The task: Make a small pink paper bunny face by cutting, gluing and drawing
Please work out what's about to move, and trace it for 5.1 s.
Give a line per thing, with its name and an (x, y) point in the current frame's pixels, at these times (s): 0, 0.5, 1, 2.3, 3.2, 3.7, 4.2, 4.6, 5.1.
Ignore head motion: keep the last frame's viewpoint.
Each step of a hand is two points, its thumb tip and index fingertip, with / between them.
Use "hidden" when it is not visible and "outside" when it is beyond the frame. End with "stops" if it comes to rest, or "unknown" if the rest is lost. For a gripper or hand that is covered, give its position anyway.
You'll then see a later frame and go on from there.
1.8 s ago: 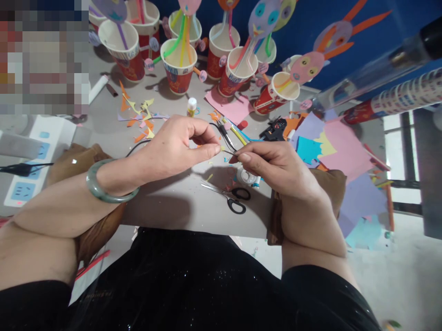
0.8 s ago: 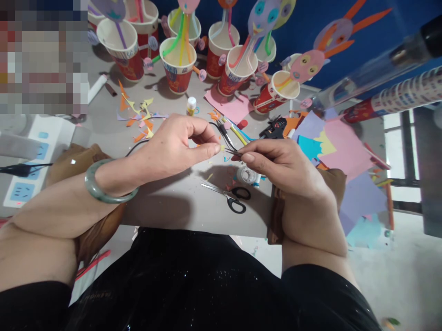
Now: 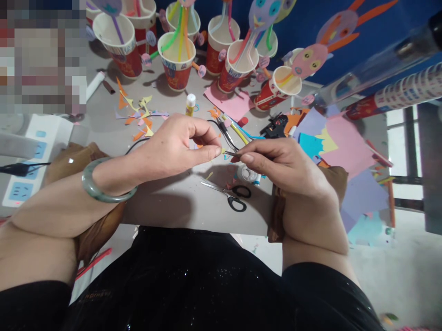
purple and black tweezers: (236, 155) (236, 157) (236, 156) (247, 156) (246, 153) (251, 151) (245, 160) (241, 162) (240, 165)
tiny yellow paper piece: (223, 152) (223, 153) (223, 153) (228, 159) (227, 160) (226, 158) (225, 156) (225, 160) (224, 165)
left hand: (220, 149)/(219, 157) (219, 150)/(218, 156) (219, 150)/(219, 157) (221, 157)/(222, 161) (224, 160)/(223, 164) (220, 156)/(219, 162) (219, 156)/(219, 161) (219, 158)/(219, 164) (218, 162)/(217, 166)
right hand: (236, 157)/(237, 167) (237, 157)/(235, 167) (237, 158)/(237, 167) (224, 161)/(231, 163) (226, 161)/(238, 162) (230, 161)/(238, 160) (242, 169)/(242, 171) (237, 172)/(240, 172) (236, 173)/(240, 177)

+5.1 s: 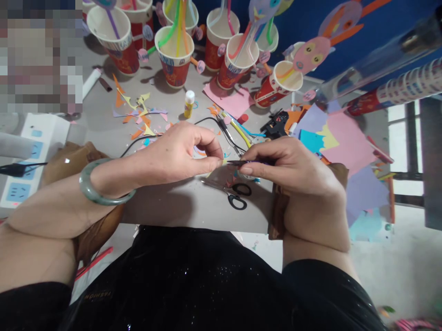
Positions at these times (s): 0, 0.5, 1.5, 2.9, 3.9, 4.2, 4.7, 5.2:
purple and black tweezers: (240, 163) (242, 167) (242, 169) (242, 171) (238, 176) (237, 177) (238, 174) (244, 160)
tiny yellow paper piece: (224, 163) (222, 169) (221, 172) (220, 175) (216, 183) (215, 183) (216, 181) (225, 168)
left hand: (218, 160)/(217, 165) (214, 167)/(213, 172) (211, 170)/(212, 177) (213, 173)/(213, 180) (209, 180)/(207, 184) (210, 179)/(207, 184) (210, 178)/(209, 183) (219, 167)/(218, 169)
right hand: (236, 172)/(241, 175) (234, 177)/(237, 179) (232, 178)/(234, 181) (234, 180)/(236, 181) (228, 186)/(229, 188) (227, 185)/(232, 188) (230, 183)/(237, 185) (226, 171)/(229, 165)

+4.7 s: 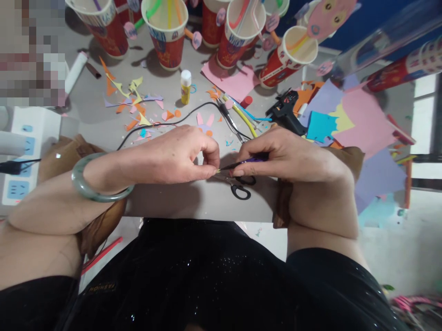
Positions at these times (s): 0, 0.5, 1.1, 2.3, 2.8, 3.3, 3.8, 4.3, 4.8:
purple and black tweezers: (242, 163) (248, 146) (246, 147) (241, 159) (251, 137) (238, 162) (250, 149) (251, 137) (255, 153)
tiny yellow paper piece: (218, 171) (226, 156) (226, 156) (228, 144) (230, 139) (225, 141) (228, 141) stops
left hand: (211, 169)/(210, 174) (220, 156)/(219, 158) (221, 154)/(219, 158) (232, 141)/(224, 149) (227, 142)/(224, 149) (229, 138)/(227, 145) (230, 141)/(228, 146) (225, 143)/(221, 151) (224, 143)/(221, 151)
right hand: (233, 173)/(240, 175) (228, 160)/(231, 153) (223, 158)/(233, 155) (228, 151)/(223, 145) (234, 139)/(232, 139) (225, 165)/(221, 143) (235, 145)/(228, 142) (229, 135)/(232, 145) (234, 149)/(227, 143)

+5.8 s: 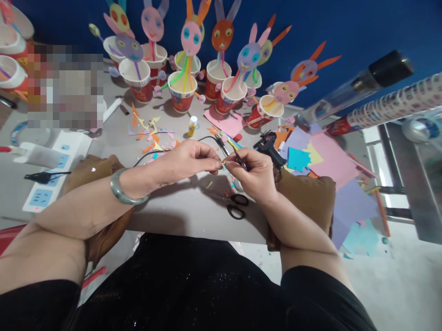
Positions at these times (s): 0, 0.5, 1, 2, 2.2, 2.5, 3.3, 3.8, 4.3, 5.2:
purple and black tweezers: (240, 160) (235, 150) (234, 153) (240, 155) (239, 155) (235, 156) (236, 155) stops
left hand: (220, 166)/(218, 171) (220, 165)/(218, 169) (221, 166)/(216, 169) (225, 158)/(221, 163) (224, 161)/(220, 164) (222, 166)/(219, 164) (222, 159)/(219, 161) (222, 161)/(219, 162) (222, 164)/(217, 164) (223, 164)/(217, 166)

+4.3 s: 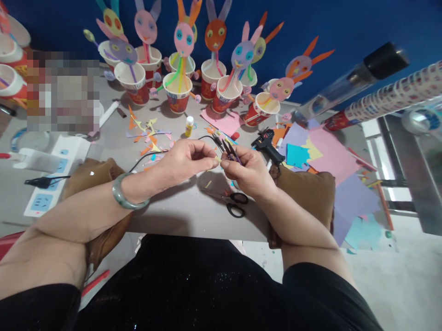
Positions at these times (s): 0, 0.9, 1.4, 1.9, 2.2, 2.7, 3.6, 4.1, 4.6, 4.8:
purple and black tweezers: (231, 153) (234, 151) (232, 152) (232, 153) (232, 154) (235, 149) (244, 161) (235, 166) stops
tiny yellow paper piece: (219, 159) (219, 160) (219, 159) (220, 165) (220, 167) (221, 166) (221, 170) (220, 175) stops
left hand: (219, 162)/(214, 163) (220, 163)/(214, 165) (218, 162)/(214, 163) (220, 168)/(214, 170) (220, 169)/(212, 171) (218, 168)/(216, 169) (219, 169)/(215, 173) (218, 175)/(215, 174) stops
right hand: (217, 161)/(223, 164) (220, 159)/(224, 161) (218, 160)/(225, 163) (219, 162)/(224, 163) (219, 164)/(224, 165) (235, 155)/(229, 161) (222, 168)/(230, 166) (217, 173)/(225, 170) (220, 170)/(227, 170) (217, 174)/(225, 171)

